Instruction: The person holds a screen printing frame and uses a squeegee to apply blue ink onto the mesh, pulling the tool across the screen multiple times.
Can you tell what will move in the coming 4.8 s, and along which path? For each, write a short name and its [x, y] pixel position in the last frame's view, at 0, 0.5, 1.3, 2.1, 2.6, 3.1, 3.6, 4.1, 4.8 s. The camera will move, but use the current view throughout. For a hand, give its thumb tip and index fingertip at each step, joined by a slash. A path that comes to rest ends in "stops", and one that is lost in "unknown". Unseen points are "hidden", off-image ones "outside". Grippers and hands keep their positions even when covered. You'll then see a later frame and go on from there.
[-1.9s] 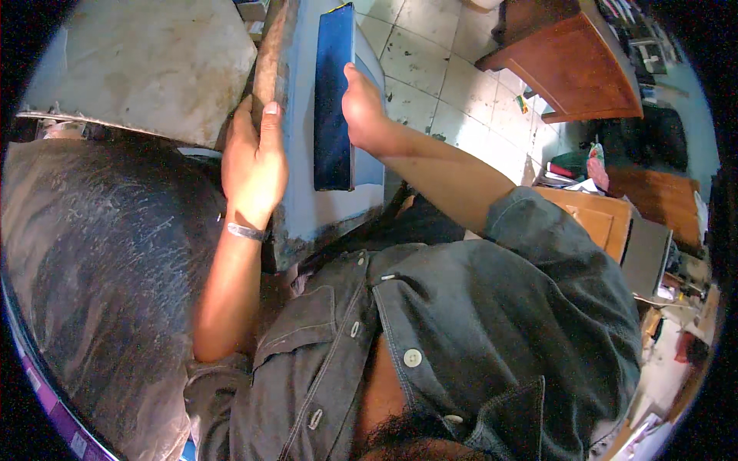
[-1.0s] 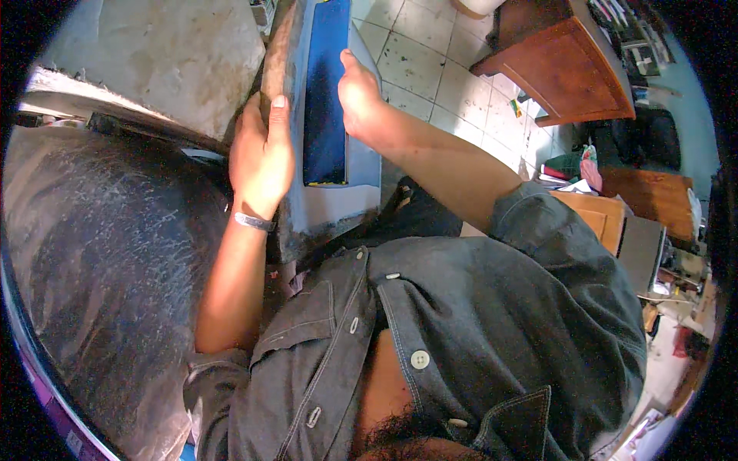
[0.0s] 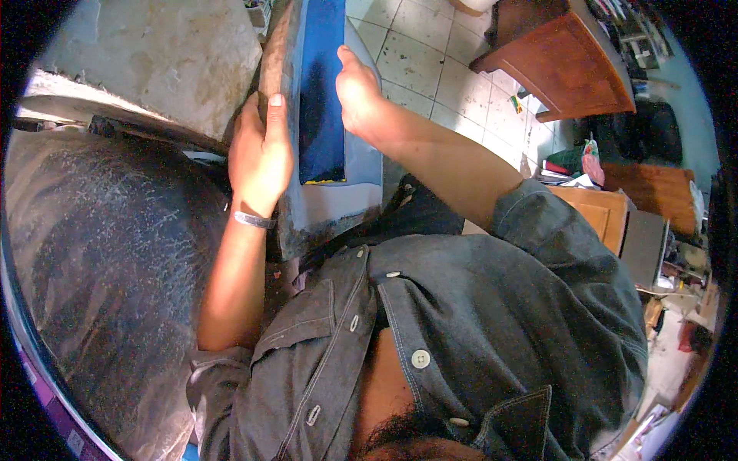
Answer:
wooden screen printing frame with blue mesh: [317, 121] [320, 120] [352, 131] [352, 130] [352, 130] [354, 129] [356, 128] [356, 124] [356, 118]
blue scoop coater squeegee: [323, 84] [331, 82] [353, 77] [351, 77] [354, 75] [350, 71] [353, 71] [351, 68] [421, 95]
left hand: [277, 93]/[256, 91] [277, 102]/[264, 86] [316, 87]/[292, 72] unknown
right hand: [343, 45]/[332, 55] [353, 40]/[336, 53] [382, 35]/[352, 40] [381, 32]/[352, 37] [388, 32]/[354, 34] [385, 31]/[351, 31] [390, 29]/[354, 30] [390, 27]/[353, 28] [450, 63]/[423, 62]

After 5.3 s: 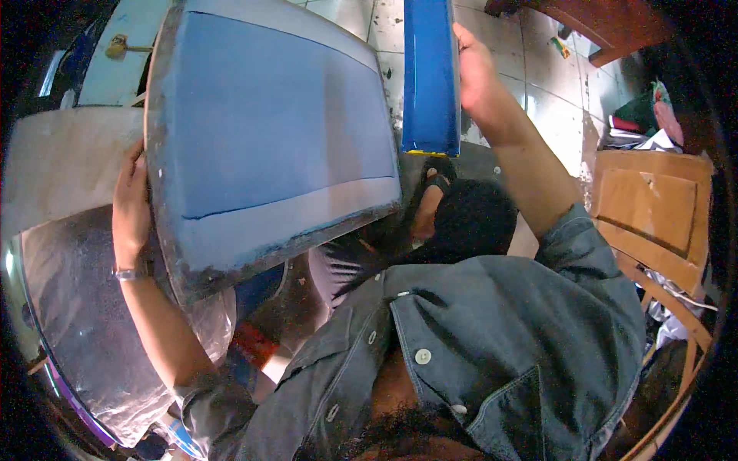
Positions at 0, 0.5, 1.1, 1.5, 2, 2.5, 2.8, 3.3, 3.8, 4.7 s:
wooden screen printing frame with blue mesh: [283, 121] [274, 139] [259, 152] [254, 157] stops
blue scoop coater squeegee: [430, 62] [436, 96] [419, 124] [407, 128] [396, 130] [391, 134] [388, 136] [390, 132] [389, 131] [388, 124]
left hand: [140, 156]/[146, 138] [118, 186]/[118, 176] [100, 204]/[96, 192] [92, 208]/[95, 202] [91, 217]/[89, 210] [87, 226]/[85, 218] [87, 220]/[86, 212] stops
right hand: [443, 24]/[425, 28] [451, 66]/[429, 73] [432, 106]/[416, 112] [421, 112]/[407, 116] [407, 114]/[395, 116] [401, 121]/[395, 119] [395, 129]/[389, 120] [399, 117]/[390, 118] [399, 116]/[395, 115] [400, 112]/[393, 111]

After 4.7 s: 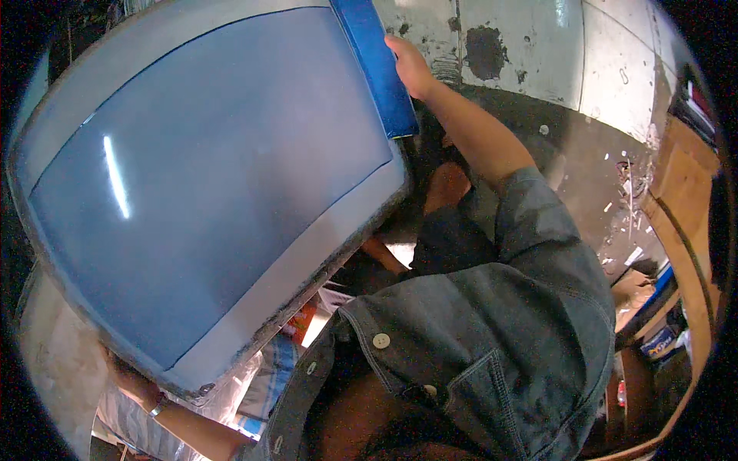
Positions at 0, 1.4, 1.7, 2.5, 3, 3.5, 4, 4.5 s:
blue scoop coater squeegee: [374, 60] [374, 68] [379, 74] [378, 76] [378, 76] [377, 76] [376, 75] [385, 76]
right hand: [387, 41]/[377, 40] [390, 47]/[379, 46] [388, 53]/[380, 50] [391, 54]/[383, 52] [388, 60]/[383, 52] [385, 59]/[383, 52] [384, 60]/[379, 52] [395, 57]/[388, 52]

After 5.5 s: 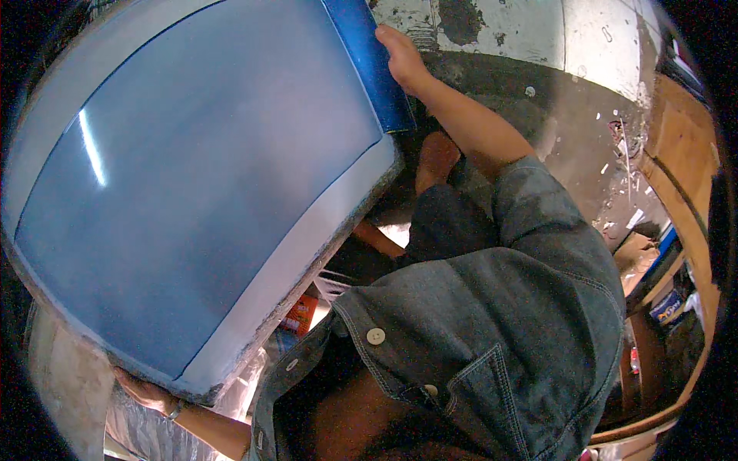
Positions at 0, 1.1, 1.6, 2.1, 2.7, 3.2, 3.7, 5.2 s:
right hand: [378, 29]/[372, 26] [366, 31]/[362, 37] [372, 34]/[372, 26] [383, 28]/[377, 27] [375, 29]/[373, 27] [368, 32]/[368, 29] [367, 32]/[370, 27] [361, 31]/[364, 33]

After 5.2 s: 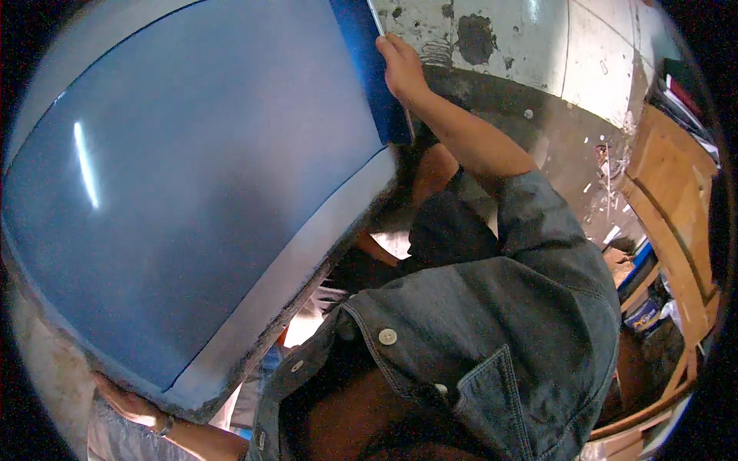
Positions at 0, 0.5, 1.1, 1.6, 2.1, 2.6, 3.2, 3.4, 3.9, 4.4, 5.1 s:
wooden screen printing frame with blue mesh: [194, 167] [191, 173] [188, 179] [174, 200] [161, 219] [143, 238] [132, 283] [129, 294] [113, 313] stops
blue scoop coater squeegee: [370, 60] [362, 60] [351, 58] [336, 61] [320, 63] [295, 68] [251, 81] [237, 87] [201, 110] [137, 157] [121, 149]
left hand: [114, 386]/[91, 368] [115, 385]/[92, 367] [115, 380]/[95, 365] [118, 372]/[95, 357] [115, 362]/[97, 343] [99, 349]/[93, 320] [99, 339]/[95, 314] [101, 335]/[98, 311] [102, 334]/[92, 313] [102, 325]/[93, 304] [99, 325]/[90, 298]
right hand: [379, 38]/[378, 40] [374, 36]/[373, 41] [359, 34]/[360, 36] [341, 30]/[340, 36] [323, 31]/[321, 38] [296, 32]/[295, 46] [245, 42]/[247, 56] [228, 47]/[233, 66] [173, 69]/[182, 76] [85, 128]/[117, 105] [63, 123]/[92, 103]

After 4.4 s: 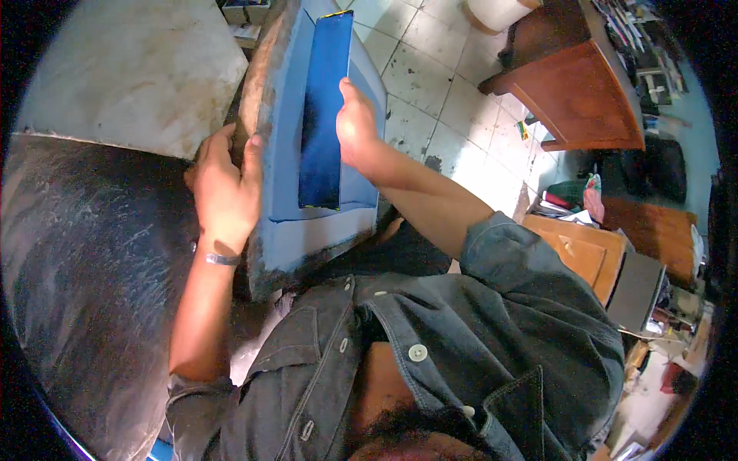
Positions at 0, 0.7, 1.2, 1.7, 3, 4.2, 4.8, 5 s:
blue scoop coater squeegee: [324, 111] [321, 100] [320, 99] [318, 99] [314, 98] stops
right hand: [344, 78]/[333, 84] [344, 63]/[325, 67] [346, 58]/[320, 62] [344, 57]/[316, 62] [341, 56]/[312, 59] stops

